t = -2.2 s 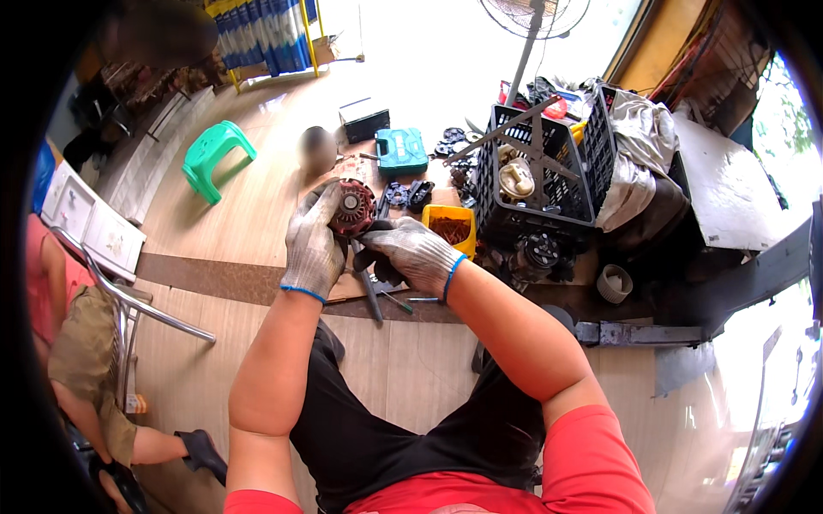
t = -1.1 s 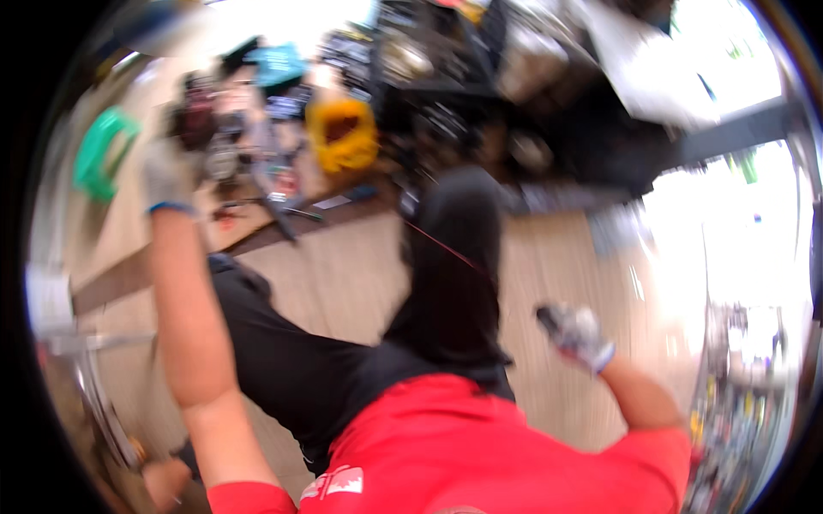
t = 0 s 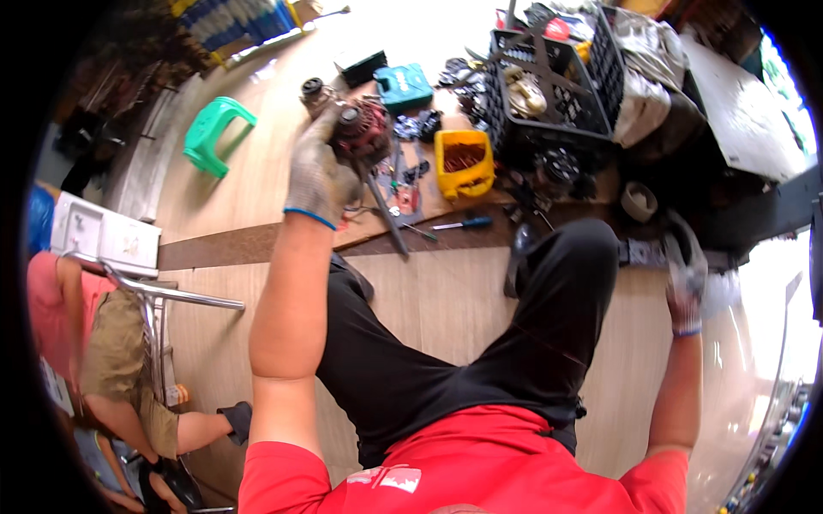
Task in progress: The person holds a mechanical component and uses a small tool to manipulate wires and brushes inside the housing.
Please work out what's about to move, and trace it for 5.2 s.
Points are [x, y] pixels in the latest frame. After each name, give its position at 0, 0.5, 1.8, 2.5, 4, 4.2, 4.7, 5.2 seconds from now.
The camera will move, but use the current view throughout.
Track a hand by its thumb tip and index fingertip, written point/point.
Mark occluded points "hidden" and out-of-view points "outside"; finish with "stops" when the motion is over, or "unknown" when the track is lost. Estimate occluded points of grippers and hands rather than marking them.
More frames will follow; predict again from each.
red alternator rotor: [361, 131] [346, 152] [342, 159] [281, 133] [303, 138] [315, 135] [351, 126] [354, 138]
thin copper wire: [547, 344] hidden hidden hidden [406, 228] [512, 292] hidden hidden
left hand: [330, 108]/[352, 106] [320, 124]/[343, 122] [323, 131]/[329, 133] [244, 131]/[263, 123] [272, 126]/[295, 120] [280, 124]/[302, 116] [318, 109]/[339, 106] [322, 116]/[340, 114]
right hand: [660, 253]/[667, 228] [375, 182]/[372, 186] [473, 115]/[483, 112] [399, 270]/[394, 234] [431, 244]/[425, 245] [520, 324]/[508, 323] [618, 422]/[616, 417] [474, 165]/[477, 135]

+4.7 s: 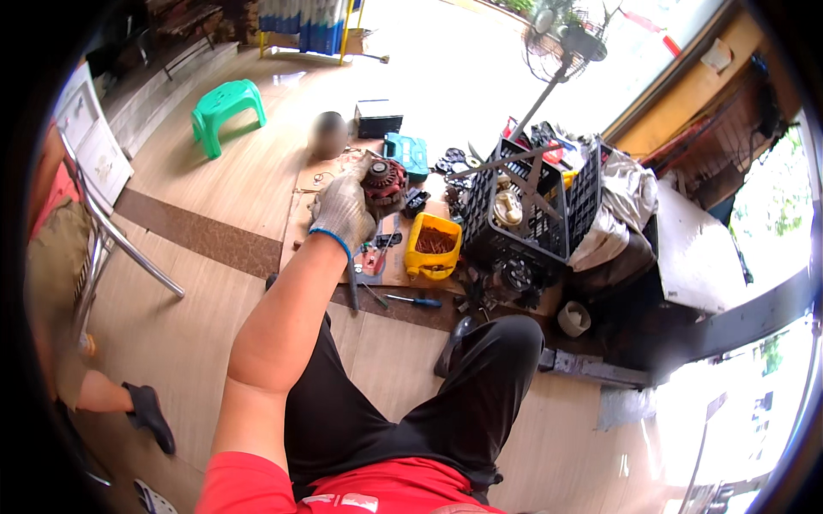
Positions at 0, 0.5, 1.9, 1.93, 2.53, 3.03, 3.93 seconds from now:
red alternator rotor: [383, 182] [382, 195] [329, 181] [330, 182] [368, 197] [337, 184] [346, 193]
left hand: [364, 154]/[380, 160] [366, 163]/[378, 168] [309, 153]/[333, 164] [307, 154]/[332, 163] [347, 163]/[361, 166] [326, 155]/[345, 159] [333, 160]/[350, 172]
right hand: [526, 500]/[524, 497] [477, 260]/[483, 236] [399, 274]/[400, 271] [398, 274]/[402, 270] [378, 230]/[371, 231] [367, 229]/[356, 226] [386, 220]/[378, 213]

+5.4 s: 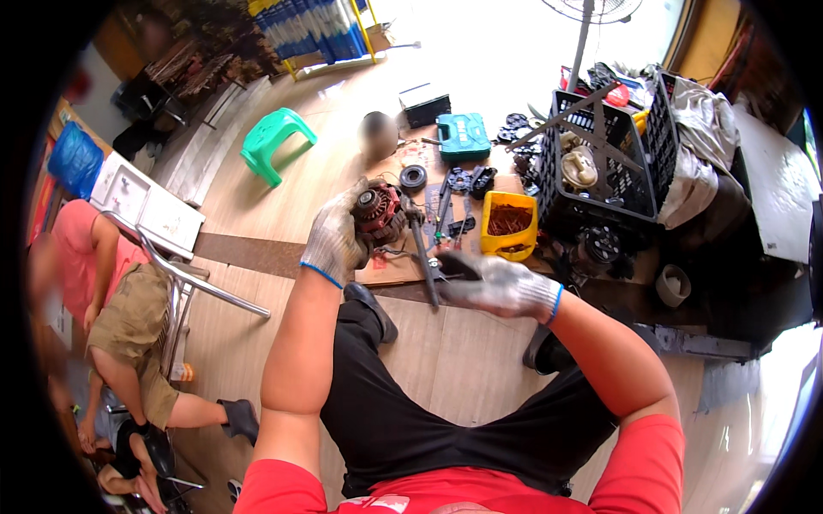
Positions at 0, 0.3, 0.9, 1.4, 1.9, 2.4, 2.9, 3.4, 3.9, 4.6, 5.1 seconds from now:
red alternator rotor: [379, 212] [407, 219] [405, 206] [368, 198] [390, 205] [406, 212] [401, 209] [366, 199] [408, 209] [407, 216] [379, 197]
left hand: [358, 177]/[379, 183] [391, 181]/[409, 186] [383, 177]/[395, 181] [339, 177]/[365, 176] [367, 181]/[389, 182] [387, 189]/[392, 183] [377, 181]/[390, 178] [338, 176]/[360, 174] [391, 182]/[407, 182] [390, 184]/[403, 188] [346, 178]/[366, 176]
right hand: [441, 296]/[442, 264] [427, 253]/[420, 249] [430, 265]/[432, 255] [465, 260]/[460, 256] [435, 236]/[431, 234] [428, 227]/[421, 231] [429, 230]/[426, 227] [445, 275]/[443, 273] [430, 235]/[417, 227] [448, 218]/[446, 211] [441, 273]/[446, 266]

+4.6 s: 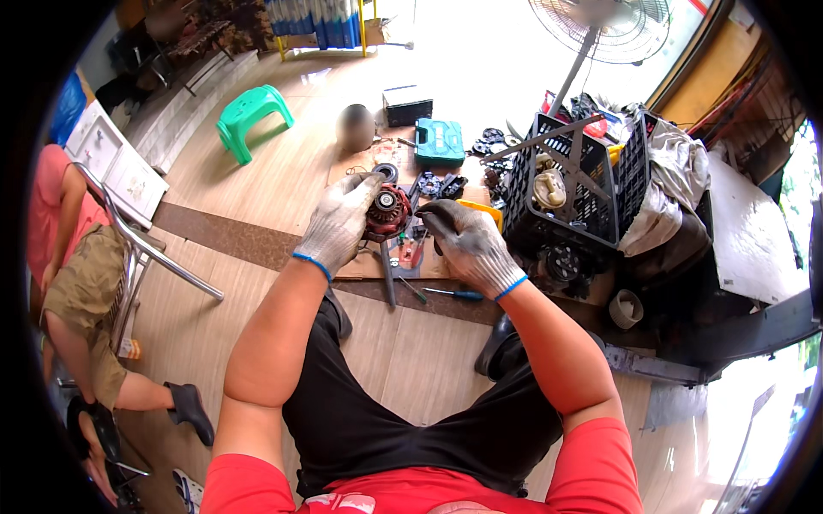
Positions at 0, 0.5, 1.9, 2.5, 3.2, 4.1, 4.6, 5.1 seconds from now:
red alternator rotor: [387, 211] [359, 188] [382, 194] [380, 211] [353, 203] [386, 221] [374, 209] [383, 205]
thin copper wire: [411, 216] hidden [459, 414] [449, 347] [396, 249] hidden hidden hidden
left hand: [376, 176]/[387, 182] [329, 163]/[349, 165] [363, 171]/[386, 176] [354, 180]/[372, 180] [339, 169]/[359, 176] [380, 190]/[386, 190] [358, 182]/[373, 183] [358, 180]/[377, 180]
right hand: [429, 218]/[426, 211] [411, 271]/[416, 266] outside [403, 242]/[400, 231] [405, 267]/[410, 275] [418, 240]/[422, 240] [431, 275]/[432, 269] [424, 278]/[423, 274]

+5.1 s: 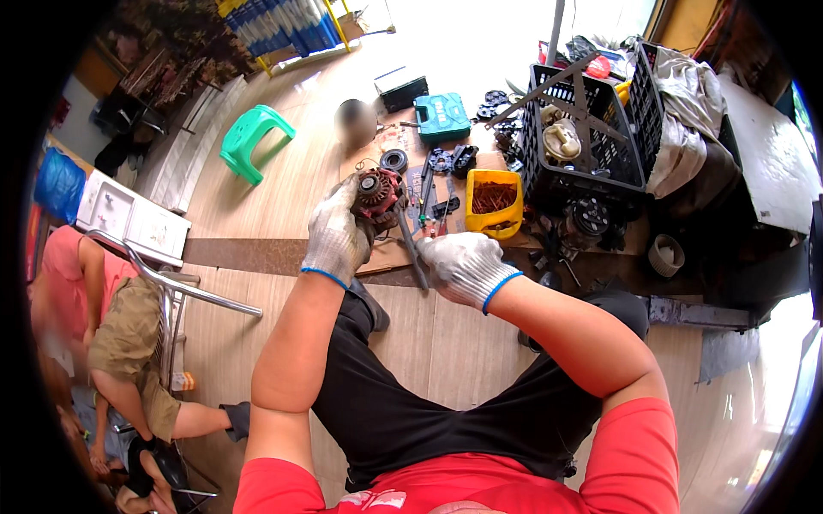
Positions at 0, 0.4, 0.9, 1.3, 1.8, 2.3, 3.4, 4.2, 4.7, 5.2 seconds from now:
red alternator rotor: [379, 195] [364, 190] [332, 184] [337, 199] [344, 202] [345, 236] [399, 177] [359, 185] [363, 181] [364, 193]
thin copper wire: hidden [391, 239] [392, 236] [411, 241] [435, 248] [457, 254] hidden hidden hidden hidden
left hand: [348, 177]/[368, 172] [335, 175]/[361, 173] [308, 168]/[331, 162] [318, 166]/[342, 168] [330, 172]/[342, 174] [349, 202]/[355, 200] [347, 150]/[383, 169] [325, 160]/[351, 162] [348, 160]/[358, 157] [353, 170]/[360, 168]
right hand: [436, 260]/[435, 256] [422, 261]/[423, 258] [412, 256]/[414, 256] [476, 224]/[477, 220] [475, 244]/[471, 237] [495, 261]/[486, 240] [422, 173]/[403, 174] [376, 220]/[369, 217] [378, 240]/[372, 236] [396, 219]/[397, 217]

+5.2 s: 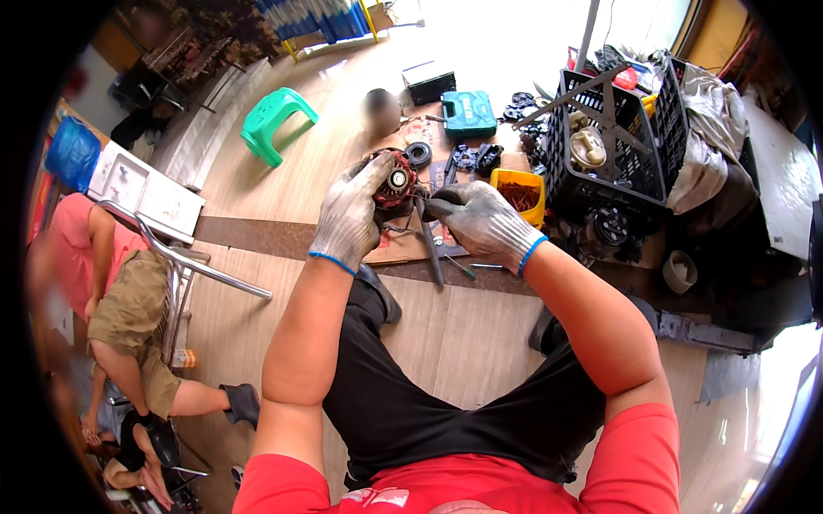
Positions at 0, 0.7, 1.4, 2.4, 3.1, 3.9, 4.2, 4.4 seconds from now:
red alternator rotor: [393, 181] [377, 162] [383, 175] [353, 173] [361, 155] [370, 156] stops
yellow-handled pliers: hidden hidden hidden hidden [463, 151] [416, 191] stops
left hand: [385, 156]/[391, 156] [369, 138]/[371, 139] [372, 151]/[381, 146] [327, 152]/[340, 153] [328, 144]/[344, 137] [345, 138]/[357, 132] stops
right hand: [425, 210]/[425, 208] [448, 233]/[447, 228] [543, 251]/[553, 257] [521, 213]/[525, 213] [510, 137]/[474, 133] [437, 231]/[426, 192] [451, 222]/[427, 184] [453, 219]/[426, 180]

